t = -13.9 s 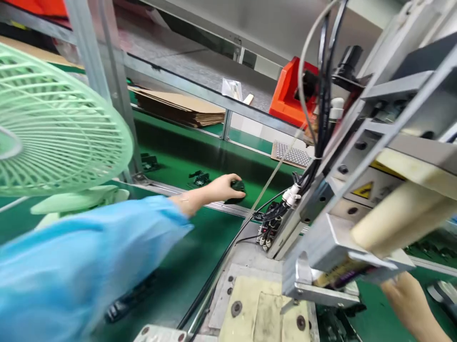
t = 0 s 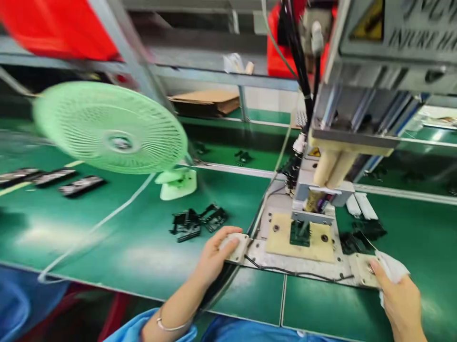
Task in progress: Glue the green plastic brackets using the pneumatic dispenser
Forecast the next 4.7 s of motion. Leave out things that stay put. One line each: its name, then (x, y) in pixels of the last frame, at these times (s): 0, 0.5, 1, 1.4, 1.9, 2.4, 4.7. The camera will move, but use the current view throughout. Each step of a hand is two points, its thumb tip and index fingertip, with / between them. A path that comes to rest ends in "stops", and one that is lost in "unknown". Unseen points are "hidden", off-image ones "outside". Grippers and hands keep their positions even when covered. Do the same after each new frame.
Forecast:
green plastic bracket: (300, 233) (300, 233) (300, 233) (300, 233) (302, 236) (285, 280) hidden
green plastic bracket: (243, 157) (243, 157) (243, 157) (243, 157) (243, 157) (243, 157) (285, 254)
white wiping cloth: (391, 269) (399, 270) (398, 267) (398, 270) (394, 272) (401, 272) (395, 274)
right hand: (370, 261)/(381, 273) (379, 263)/(386, 259) (377, 259)/(383, 255) (374, 262)/(382, 261) (372, 263)/(379, 263) (380, 263)/(387, 263) (382, 266)/(377, 272)

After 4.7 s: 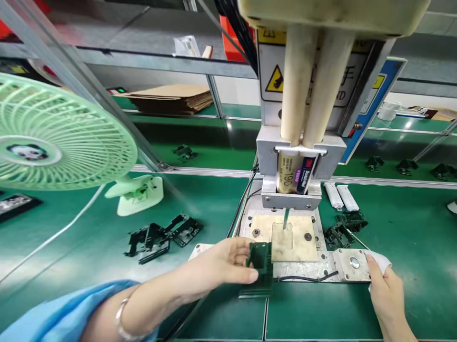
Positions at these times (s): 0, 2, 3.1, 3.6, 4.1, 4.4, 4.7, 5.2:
green plastic bracket: (257, 269) hidden hidden hidden (283, 237) stops
white wiping cloth: (378, 263) (367, 248) (362, 247) (359, 245) (376, 262) stops
right hand: (366, 258)/(362, 263) (349, 245)/(351, 245) (342, 245)/(346, 242) (335, 244)/(345, 243) (356, 255)/(361, 257) (359, 257)/(367, 262) (358, 257)/(365, 257) (356, 258)/(364, 258)

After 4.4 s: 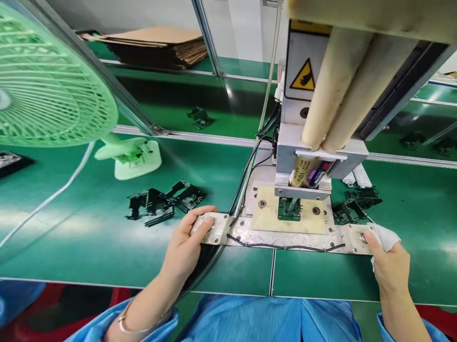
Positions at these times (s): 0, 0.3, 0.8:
left hand: (215, 214)/(216, 209) (214, 214)/(215, 209) (215, 211)/(209, 200)

